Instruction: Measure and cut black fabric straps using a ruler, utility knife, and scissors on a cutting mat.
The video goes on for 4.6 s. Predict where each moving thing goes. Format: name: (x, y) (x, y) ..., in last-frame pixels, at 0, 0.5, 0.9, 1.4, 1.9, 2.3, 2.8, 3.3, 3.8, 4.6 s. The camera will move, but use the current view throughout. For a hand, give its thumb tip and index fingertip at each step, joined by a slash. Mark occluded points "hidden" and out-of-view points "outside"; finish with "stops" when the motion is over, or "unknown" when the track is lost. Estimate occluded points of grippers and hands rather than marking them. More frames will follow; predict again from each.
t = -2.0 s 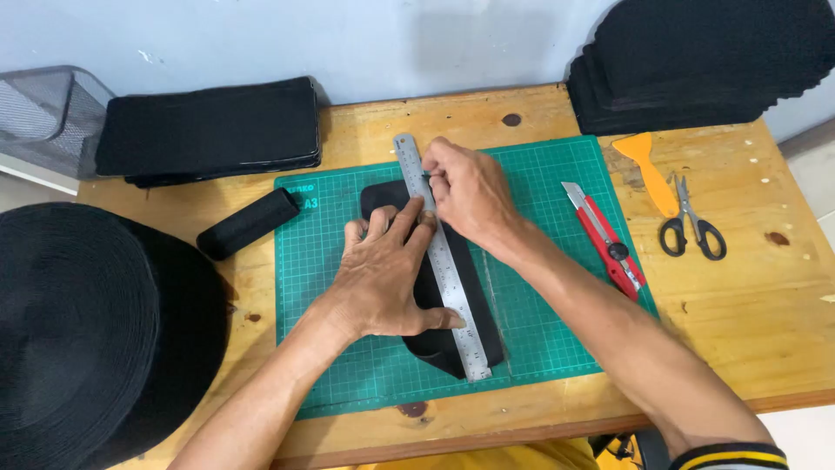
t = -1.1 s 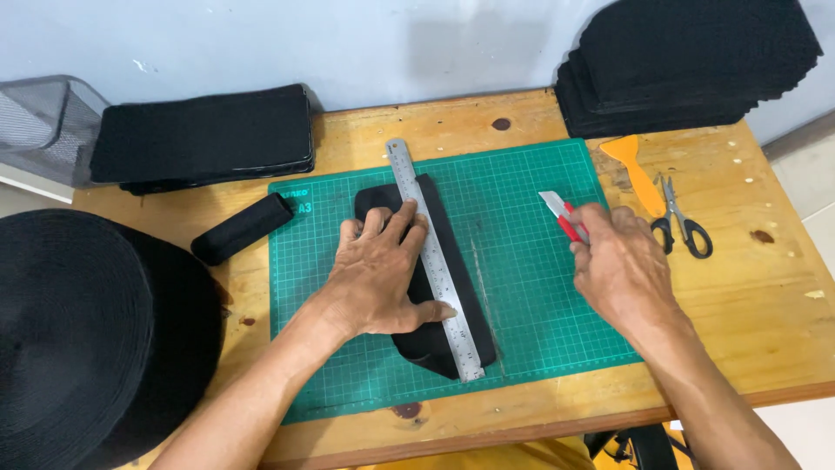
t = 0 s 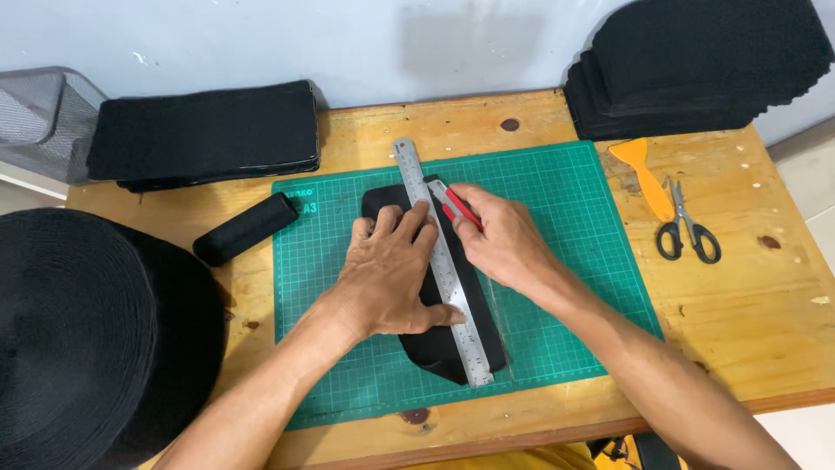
red utility knife: (461, 209) (440, 208) (434, 208) (432, 211) (455, 270) (478, 327) (494, 366) (500, 377) (539, 400) (455, 205)
right hand: (457, 219)/(446, 188) (449, 234)/(444, 189) (448, 238)/(443, 189) (446, 229)/(442, 185) (472, 294)/(461, 247) (497, 366)/(481, 295) (524, 445)/(506, 355) (526, 448)/(518, 373) (561, 436)/(545, 365) (453, 211)/(447, 178)

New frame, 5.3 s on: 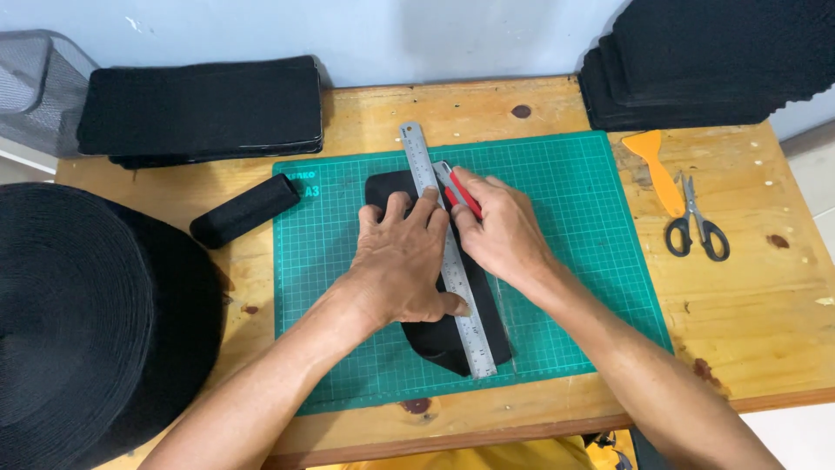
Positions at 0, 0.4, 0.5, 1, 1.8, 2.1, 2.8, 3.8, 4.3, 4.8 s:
red utility knife: (462, 195) (457, 194) (448, 193) (439, 189) (469, 282) (479, 314) (527, 414) hidden hidden hidden
right hand: (455, 203)/(451, 168) (456, 206)/(453, 170) (456, 211)/(448, 170) (459, 223)/(446, 174) (486, 309)/(473, 266) (497, 378)/(487, 295) (548, 450)/(518, 383) (436, 176)/(435, 168) (440, 173)/(437, 174) (445, 170)/(443, 169)

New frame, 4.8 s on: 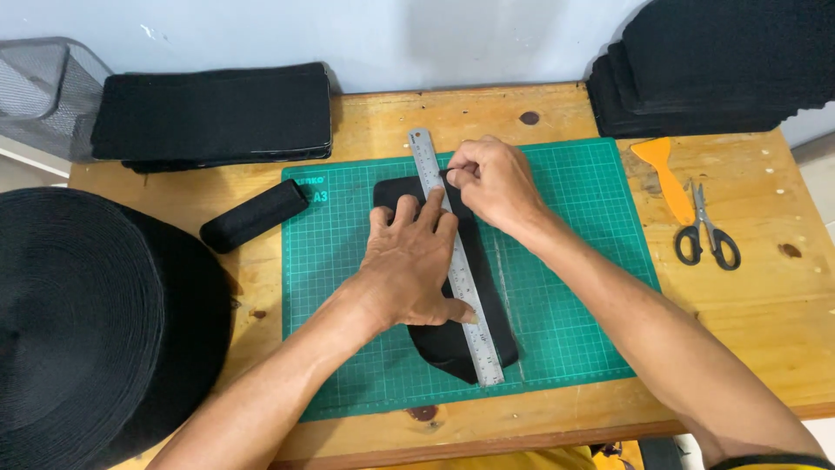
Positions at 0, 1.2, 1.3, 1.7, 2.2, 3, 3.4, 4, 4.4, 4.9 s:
black fabric panel: (442, 285) (444, 284) (444, 283) (440, 283) (443, 281) (429, 284) (430, 277) (429, 280) (419, 225) (460, 262)
steel ruler: (457, 257) (457, 254) (457, 255) (458, 257) (458, 258) (462, 256) (462, 256) (462, 256) (501, 208) (515, 211)
thin black fabric strip: (483, 268) (489, 284) (507, 347) (603, 264) (709, 172) (811, 364) (784, 445) hidden hidden hidden
left hand: (473, 323)/(444, 234) (476, 322)/(445, 239) (471, 320)/(447, 234) (472, 324)/(446, 230) (475, 325)/(446, 230) (424, 253)/(389, 200) (400, 225)/(394, 207) (406, 233)/(393, 205) (388, 230)/(379, 201) (437, 269)/(421, 224)
right hand: (455, 175)/(453, 174) (469, 237)/(465, 213) (477, 329)/(479, 305) (597, 405)/(599, 393) (752, 157)/(776, 153) (776, 316)/(782, 319) (766, 349)/(784, 323) (520, 303)/(519, 279) (507, 260)/(500, 234) (516, 234)/(523, 210)

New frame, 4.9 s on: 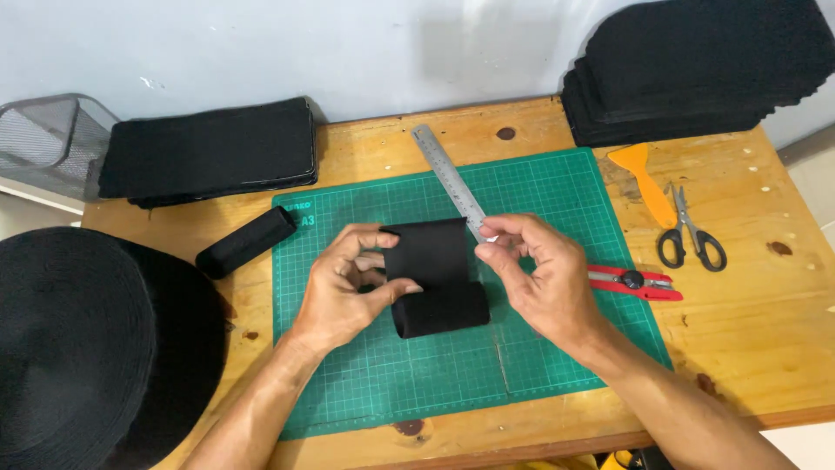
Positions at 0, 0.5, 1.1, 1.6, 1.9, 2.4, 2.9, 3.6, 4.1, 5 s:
black fabric panel: (433, 277) (448, 289) (436, 278) (442, 282) (452, 318) (448, 318) (444, 258) (399, 276) (407, 289) (426, 295)
left hand: (411, 284)/(394, 243) (427, 301)/(411, 261) (413, 292)/(394, 248) (419, 296)/(406, 252) (429, 305)/(428, 289) (431, 327)/(435, 284) (375, 282)/(387, 273) (299, 249)/(322, 229) (323, 265)/(347, 241) (352, 307)/(375, 256)
right hand: (480, 247)/(485, 224) (493, 237)/(492, 243) (695, 148)/(689, 180) (655, 153)/(668, 132) (479, 269)/(464, 252) (476, 270)/(463, 258) (534, 221)/(522, 211) (477, 311)/(478, 323) (483, 321)/(494, 334) (506, 343)/(513, 345)

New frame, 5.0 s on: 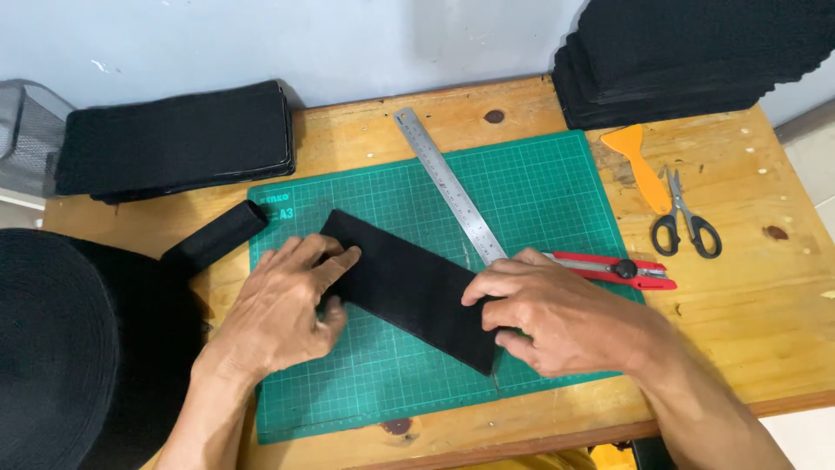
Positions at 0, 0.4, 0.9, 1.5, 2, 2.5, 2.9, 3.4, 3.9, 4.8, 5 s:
black fabric panel: (411, 290) (418, 291) (422, 296) (419, 297) (420, 298) (416, 299) (417, 299) (419, 301) (418, 301) (434, 311) (432, 316)
orange plastic scraper: (637, 162) (637, 162) (637, 162) (610, 168) (616, 153) (608, 163) (610, 164) (623, 160) (457, 239) (424, 265) (401, 280)
left hand: (333, 306)/(357, 251) (371, 305)/(359, 257) (401, 309)/(376, 240) (398, 309)/(388, 248) (399, 309)/(390, 247) (398, 310)/(389, 247) (398, 310)/(390, 248) (398, 311)/(390, 250) (397, 310)/(388, 248) (422, 329)/(409, 286) (429, 351)/(412, 292)
right hand: (495, 340)/(502, 341) (580, 176)/(574, 176) (668, 174)/(668, 168) (645, 176)/(622, 174) (630, 165)/(632, 153) (612, 172)/(634, 167) (608, 176)/(617, 176) (608, 159)/(610, 160) (488, 229)/(458, 203) (494, 286)/(448, 231) (438, 296)/(426, 262)

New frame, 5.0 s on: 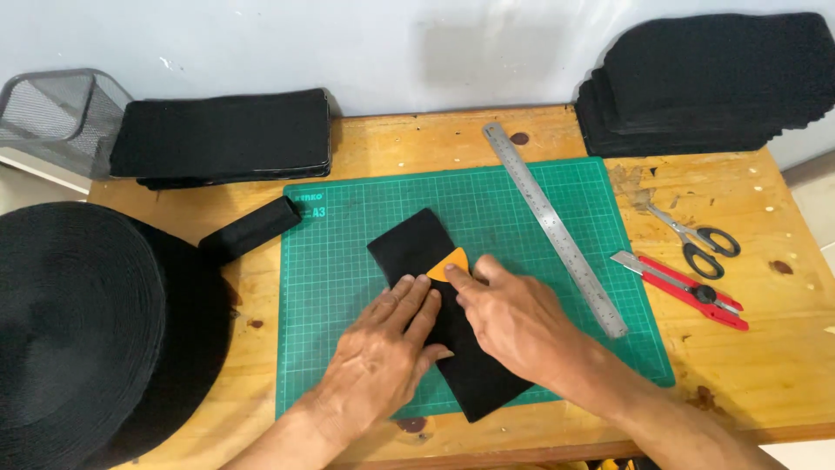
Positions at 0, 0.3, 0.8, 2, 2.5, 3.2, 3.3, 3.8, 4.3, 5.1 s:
orange plastic scraper: (450, 268) (426, 232) (414, 219) (379, 243) (371, 243) (384, 258) (373, 251) (375, 240) (404, 241) (419, 228)
left hand: (449, 350)/(437, 293) (445, 349)/(433, 295) (445, 352)/(438, 297) (442, 344)/(424, 317) (443, 345)/(426, 310) (443, 341)/(421, 329) (441, 341)/(419, 325) (442, 343)/(422, 320) (446, 341)/(422, 308) (446, 346)/(428, 307)
right hand: (460, 299)/(450, 267) (436, 258)/(430, 237) (425, 249)/(415, 225) (392, 264)/(380, 256) (386, 258)/(370, 249) (402, 281)/(383, 266) (392, 275)/(373, 259) (386, 259)/(373, 248) (412, 261)/(408, 252) (432, 252)/(421, 240)

